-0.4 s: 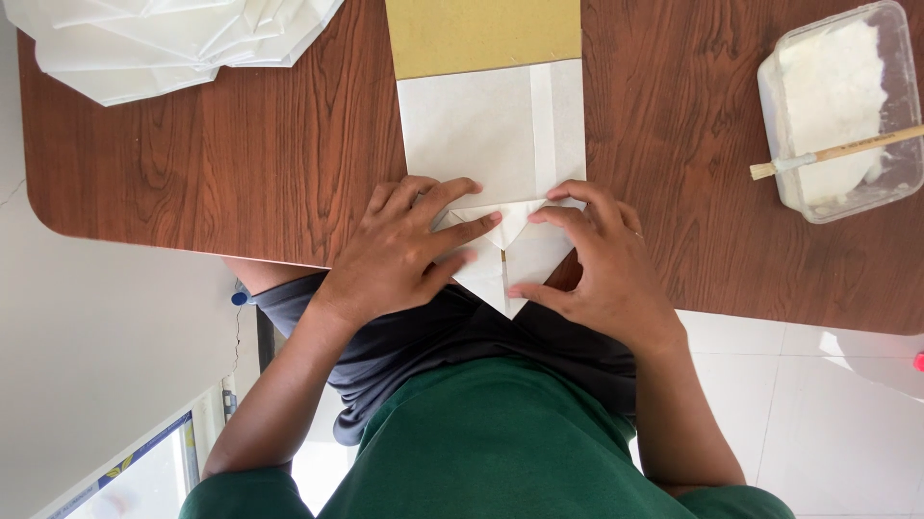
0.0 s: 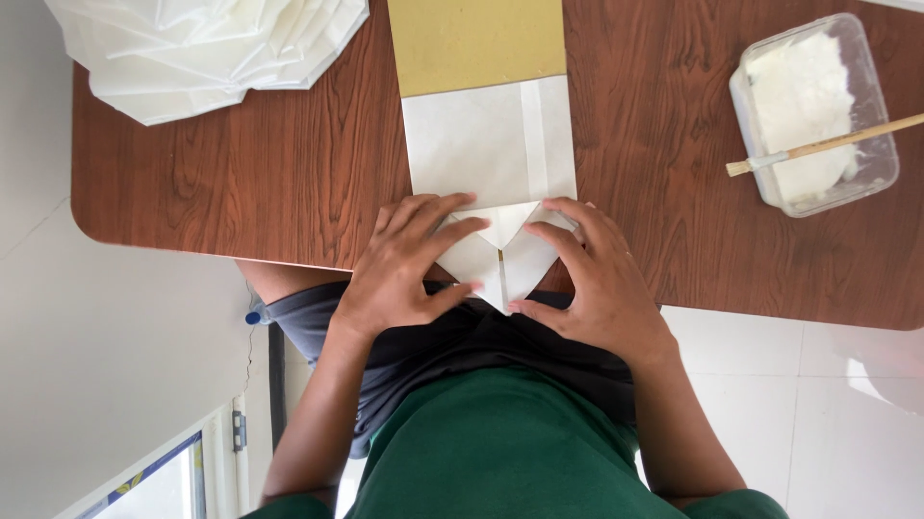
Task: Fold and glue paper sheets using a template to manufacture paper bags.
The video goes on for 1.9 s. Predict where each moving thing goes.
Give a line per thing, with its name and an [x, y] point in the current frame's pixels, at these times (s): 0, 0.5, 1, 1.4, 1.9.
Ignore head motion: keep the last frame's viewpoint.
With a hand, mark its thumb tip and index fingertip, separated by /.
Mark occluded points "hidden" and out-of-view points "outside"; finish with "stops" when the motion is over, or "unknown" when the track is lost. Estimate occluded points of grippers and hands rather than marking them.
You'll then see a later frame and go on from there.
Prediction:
white paper bag being folded: [491, 190] [490, 189] [486, 192] [500, 181] [506, 176]
wooden glue brush: [837, 141] [837, 141] [837, 141] [837, 141] [883, 129]
left hand: [477, 281]/[480, 230] [453, 248]/[480, 230] [469, 224]/[476, 192] [476, 218]/[504, 173] [484, 217]/[508, 168]
right hand: [508, 304]/[528, 227] [537, 256]/[540, 231] [541, 261]/[530, 205] [910, 203]/[889, 226] outside

